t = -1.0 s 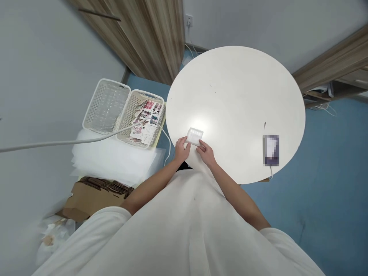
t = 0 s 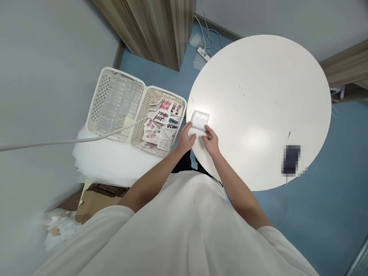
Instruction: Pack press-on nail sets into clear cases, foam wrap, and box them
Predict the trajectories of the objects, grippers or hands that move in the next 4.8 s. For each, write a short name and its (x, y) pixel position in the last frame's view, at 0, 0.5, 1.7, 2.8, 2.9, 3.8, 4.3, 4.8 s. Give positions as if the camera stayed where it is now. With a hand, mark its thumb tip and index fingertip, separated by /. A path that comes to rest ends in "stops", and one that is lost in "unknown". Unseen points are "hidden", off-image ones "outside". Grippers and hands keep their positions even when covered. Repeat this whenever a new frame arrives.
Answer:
brown cardboard mailer box: (99, 205) (99, 205) (99, 205) (119, 200) (118, 201) (115, 205) (123, 204) (116, 193)
left hand: (195, 134)/(193, 123) (197, 129)/(196, 121) (166, 195)/(157, 187) (139, 220)/(138, 216) (137, 220)/(139, 216) (129, 234)/(134, 226) (124, 232)/(104, 239) (122, 232)/(123, 226)
right hand: (203, 136)/(206, 125) (203, 130)/(207, 121) (185, 181)/(179, 170) (134, 206)/(131, 198) (134, 206)/(129, 198) (125, 214)/(119, 198) (133, 209)/(121, 201) (151, 207)/(145, 192)

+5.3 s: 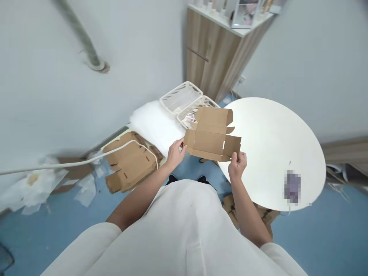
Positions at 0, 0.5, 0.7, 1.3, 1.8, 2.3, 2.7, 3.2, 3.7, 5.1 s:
brown cardboard mailer box: (212, 134) (263, 157) (264, 158) (261, 152) (267, 155) (269, 154) (271, 152) (271, 154) (261, 159) (256, 160)
left hand: (185, 147)/(187, 141) (227, 156)/(227, 142) (230, 156)/(229, 142) (234, 173)/(239, 163) (232, 164)/(238, 166) (235, 165)/(243, 162) (239, 170)/(247, 152) (240, 168)/(251, 152) (234, 170)/(246, 159) (235, 161)/(233, 155)
right hand: (236, 154)/(232, 157) (260, 182)/(258, 179) (258, 180)/(258, 176) (243, 175)/(249, 175) (263, 171)/(263, 171) (269, 159)/(266, 160) (270, 158)/(268, 162) (269, 162)/(267, 165) (258, 170)/(269, 165) (235, 177)/(249, 162)

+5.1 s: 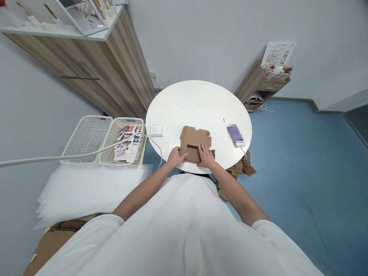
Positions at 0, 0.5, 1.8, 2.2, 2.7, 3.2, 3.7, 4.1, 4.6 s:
left hand: (186, 154)/(182, 150) (178, 156)/(177, 154) (186, 162)/(187, 141) (186, 162)/(186, 141) (188, 163)/(188, 143) (189, 164)/(188, 143) (189, 164)/(189, 143) (189, 163)/(189, 141) (189, 159)/(183, 151)
right hand: (198, 166)/(198, 145) (194, 173)/(195, 148) (201, 164)/(199, 143) (210, 155)/(221, 147) (216, 151)/(213, 150) (213, 151)/(210, 151) (208, 155)/(209, 156) (209, 154)/(209, 154) (209, 157)/(211, 154)

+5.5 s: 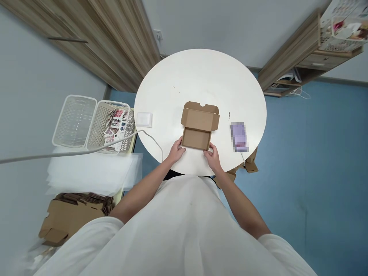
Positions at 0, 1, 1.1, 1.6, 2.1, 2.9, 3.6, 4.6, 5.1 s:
small foam-wrapped nail case: (144, 120) (144, 120) (143, 120) (143, 119) (144, 125) (195, 137) (197, 139) (194, 136) (194, 136)
left hand: (184, 150)/(183, 136) (141, 129)/(137, 123) (141, 127)/(138, 120) (142, 125)/(143, 120) (146, 132)/(147, 125) (192, 146)/(191, 134) (197, 148)/(193, 138) (178, 112)/(186, 120) (176, 111)/(185, 117)
right hand: (205, 152)/(209, 143) (153, 131)/(158, 127) (149, 126)/(156, 122) (147, 123)/(153, 119) (151, 134)/(158, 127) (203, 143)/(201, 135) (200, 147)/(199, 144) (228, 119)/(218, 124) (228, 114)/(216, 118)

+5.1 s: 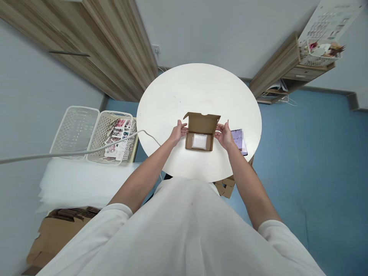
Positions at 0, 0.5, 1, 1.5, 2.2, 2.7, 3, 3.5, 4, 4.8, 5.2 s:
brown cardboard mailer box: (201, 133) (201, 144) (199, 149) (199, 149) (199, 149) (196, 151) (189, 152) (188, 147) (188, 147) (187, 149) (189, 152)
left hand: (179, 120)/(187, 124) (189, 137)/(192, 138) (191, 152)/(185, 145) (190, 153)/(184, 144) (192, 160)/(187, 147) (184, 166)/(185, 150) (176, 156)/(178, 146) (175, 144)/(176, 138) (174, 145)/(176, 137) (174, 146)/(176, 140) (175, 155)/(177, 145)
right hand: (228, 121)/(216, 126) (218, 138)/(213, 140) (213, 152)/(214, 150) (212, 156)/(214, 152) (205, 163)/(209, 152) (204, 169)/(207, 155) (201, 161)/(204, 150) (204, 148)/(203, 144) (202, 147)/(202, 144) (199, 151)/(198, 149) (200, 160)/(203, 151)

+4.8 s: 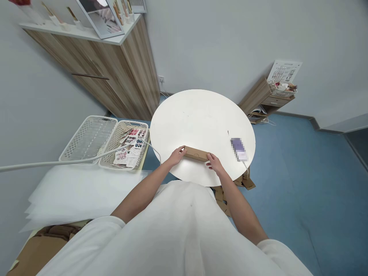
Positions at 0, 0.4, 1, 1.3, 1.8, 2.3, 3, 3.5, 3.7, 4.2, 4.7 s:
brown cardboard mailer box: (196, 154) (198, 157) (203, 165) (203, 165) (204, 163) (250, 183) (269, 181) hidden hidden hidden hidden
left hand: (186, 150)/(186, 147) (186, 160)/(187, 151) (194, 175)/(189, 163) (195, 168)/(190, 158) (195, 168)/(192, 157) (241, 187)/(239, 172) (263, 193)/(255, 180) (241, 180)/(233, 174) (225, 176)/(219, 171) (162, 186)/(160, 181) (129, 193)/(127, 188)
right hand: (209, 154)/(206, 154) (209, 163)/(210, 156) (211, 175)/(217, 170) (217, 167)/(217, 164) (215, 169)/(216, 164) (259, 197)/(260, 191) unknown

